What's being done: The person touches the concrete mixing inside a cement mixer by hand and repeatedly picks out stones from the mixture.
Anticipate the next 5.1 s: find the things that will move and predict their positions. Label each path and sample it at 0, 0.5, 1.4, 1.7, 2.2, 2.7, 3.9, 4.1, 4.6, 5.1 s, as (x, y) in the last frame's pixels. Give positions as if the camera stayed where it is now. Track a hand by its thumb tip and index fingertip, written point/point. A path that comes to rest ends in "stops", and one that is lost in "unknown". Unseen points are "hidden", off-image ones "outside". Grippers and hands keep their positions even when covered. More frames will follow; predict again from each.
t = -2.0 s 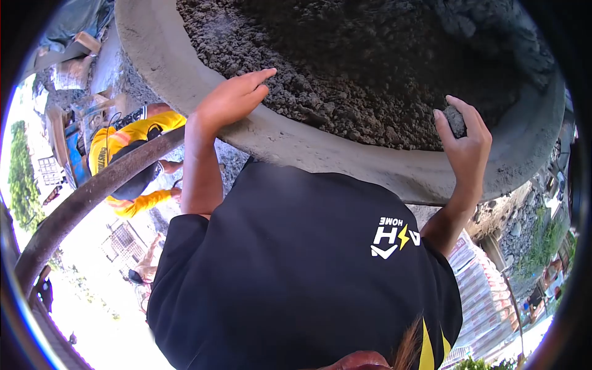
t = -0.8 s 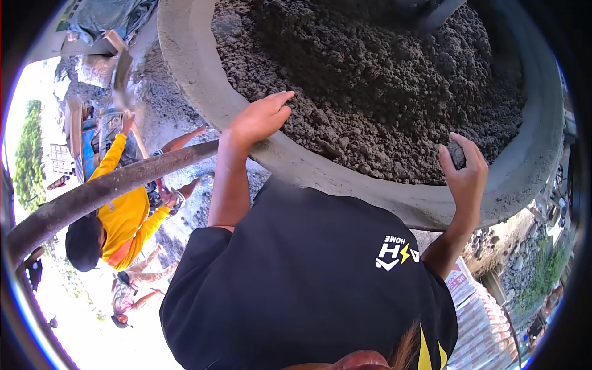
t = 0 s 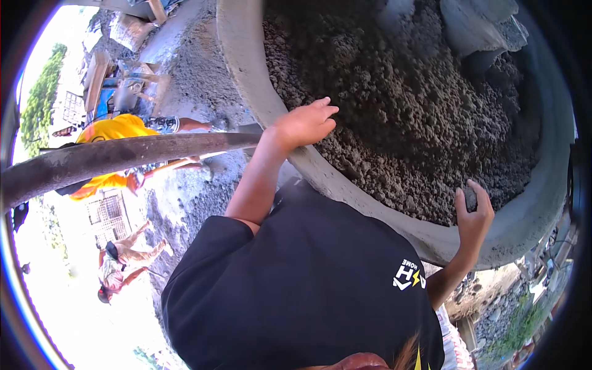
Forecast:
rounded gray stone: (470, 199) (468, 197) (441, 171) (413, 167) (416, 191) (423, 191) (407, 185) (408, 183) (393, 180) (385, 177)
left hand: (328, 121)/(332, 108) (326, 121)/(328, 107) (232, 62)/(234, 41) (207, 70)/(211, 48) (237, 89)/(245, 65) (279, 121)/(291, 108) (333, 165)/(338, 164) (335, 168)/(343, 164) (336, 171)/(341, 165) (343, 173)/(344, 163)
right hand: (464, 191)/(472, 182) (461, 190)/(470, 180) (431, 161)/(442, 151) (404, 155)/(417, 145) (413, 177)/(427, 165) (416, 186)/(425, 171) (400, 180)/(409, 163) (403, 179)/(412, 164) (386, 180)/(396, 164) (375, 176)/(386, 164)

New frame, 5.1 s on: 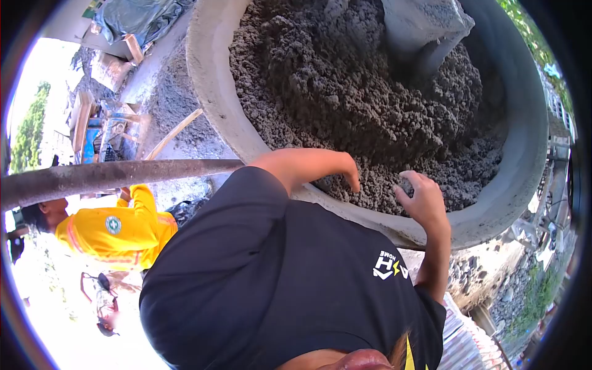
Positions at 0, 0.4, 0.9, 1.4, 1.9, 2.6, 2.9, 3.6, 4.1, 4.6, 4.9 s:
rounded gray stone: (406, 187) (423, 174) (377, 173) (449, 281) hidden hidden hidden hidden hidden hidden hidden
left hand: (354, 193)/(351, 183) (369, 182)/(356, 187) (358, 181)/(346, 195) (389, 221)/(392, 206) (207, 121)/(219, 95) (172, 138)/(174, 111) (187, 147)/(188, 125) (224, 138)/(221, 119) (226, 138)/(227, 121) (233, 140)/(240, 124) (252, 130)/(260, 119)
right hand: (398, 187)/(405, 176) (410, 169)/(419, 155) (379, 162)/(380, 160) (408, 149)/(377, 150) unknown

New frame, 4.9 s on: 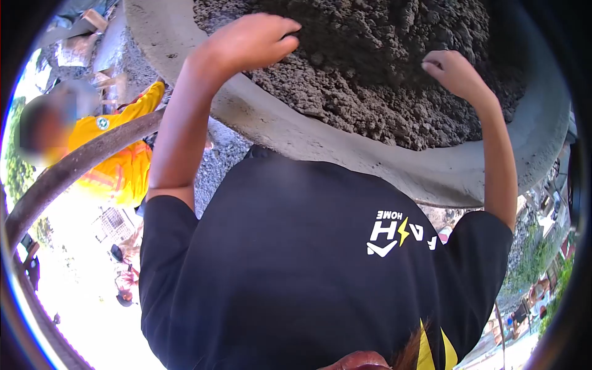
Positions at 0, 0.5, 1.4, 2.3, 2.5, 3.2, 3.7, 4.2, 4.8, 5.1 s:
angular gray stone: hidden hidden (329, 62) (322, 94) (310, 101) (309, 127) (294, 123) hidden hidden hidden
left hand: (287, 38)/(295, 23) (322, 72)/(318, 71) (325, 76)/(322, 68) (328, 109)/(338, 100) (315, 117)/(328, 109) (286, 112)/(323, 77) (291, 87)/(307, 119) (240, 49)/(232, 66) (257, 70)/(243, 78) (260, 74)/(248, 80)
right hand: (426, 64)/(429, 63) (363, 72)/(363, 73) (446, 36)/(446, 33) (346, 104)/(332, 61) (332, 116)/(324, 81) (323, 133)/(309, 108) (336, 132)/(337, 108) (393, 28)/(399, 18) (375, 86)/(375, 69) (378, 86)/(378, 68)

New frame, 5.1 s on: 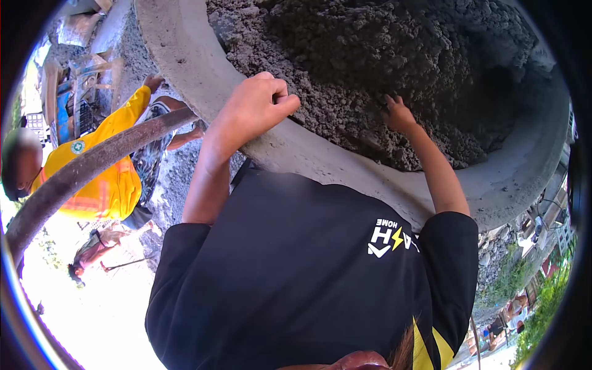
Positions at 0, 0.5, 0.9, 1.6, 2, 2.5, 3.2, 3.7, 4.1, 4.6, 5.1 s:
angular gray stone: hidden hidden hidden hidden hidden hidden (178, 73) (186, 84) hidden hidden hidden
dark cement-coated stone: hidden hidden hidden hidden hidden hidden hidden hidden (425, 181) (373, 175) (358, 180)
left hand: (290, 100)/(276, 104) (291, 107)/(281, 110) (285, 105)/(277, 109) (289, 106)/(279, 110) (290, 104)/(281, 108) (290, 97)/(283, 99) (175, 75)/(174, 58) (183, 83)/(185, 71) (340, 175)/(324, 169) (346, 157)/(339, 156) (338, 158)/(334, 173)
right hand: (386, 113)/(388, 95) (382, 113)/(378, 99) (383, 112)/(380, 100) (367, 99)/(369, 95) (374, 73)/(377, 52) (401, 137)/(394, 119) (356, 137)/(355, 111) (417, 182)/(417, 177) (403, 184)/(417, 164) (360, 182)/(369, 167) (352, 193)/(352, 174)

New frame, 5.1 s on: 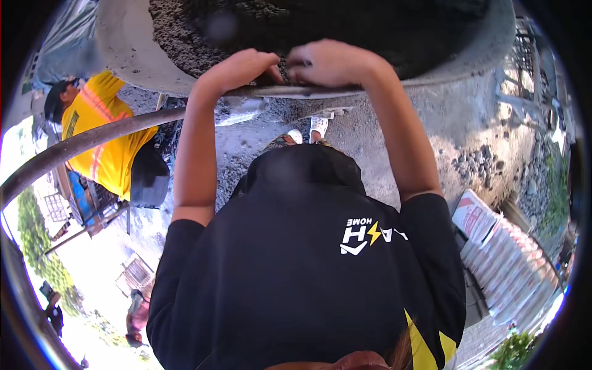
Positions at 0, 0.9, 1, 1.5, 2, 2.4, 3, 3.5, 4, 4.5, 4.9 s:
left hand: (270, 58)/(280, 78) (276, 76)/(286, 55) (273, 80)/(276, 61) (263, 62)/(263, 50) (248, 55)/(243, 56) (244, 44)/(235, 57) (490, 50)/(470, 50) (443, 36)/(420, 28) (448, 60)/(422, 53) (458, 84)/(448, 74) (465, 79)/(452, 63)

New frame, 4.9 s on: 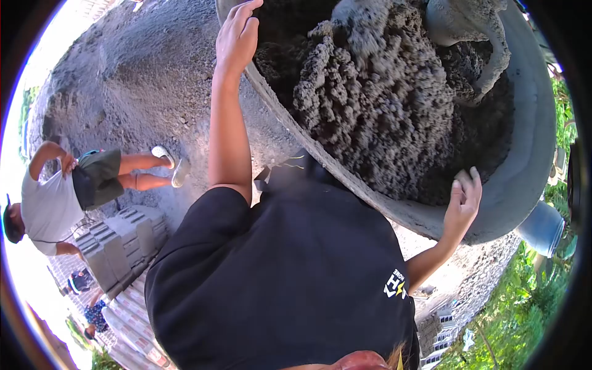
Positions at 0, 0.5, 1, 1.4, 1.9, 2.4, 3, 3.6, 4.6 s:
cement-coated stone: hidden hidden hidden hidden hidden hidden hidden (424, 165) (441, 326)
left hand: (248, 19)/(258, 3) (252, 17)/(263, 3) (255, 14)/(264, 6) (259, 15)/(266, 8) (321, 79)/(327, 80) (328, 91)/(329, 87) (326, 98)/(321, 97) (378, 147)/(363, 143) outside
right hand: (460, 177)/(464, 170) (463, 187)/(487, 178) (463, 182)/(472, 171) (435, 191)/(439, 178) (372, 125)/(369, 123) (338, 101)/(339, 98) (340, 108)/(338, 101) (415, 166)/(418, 152) (513, 336)/(511, 337)

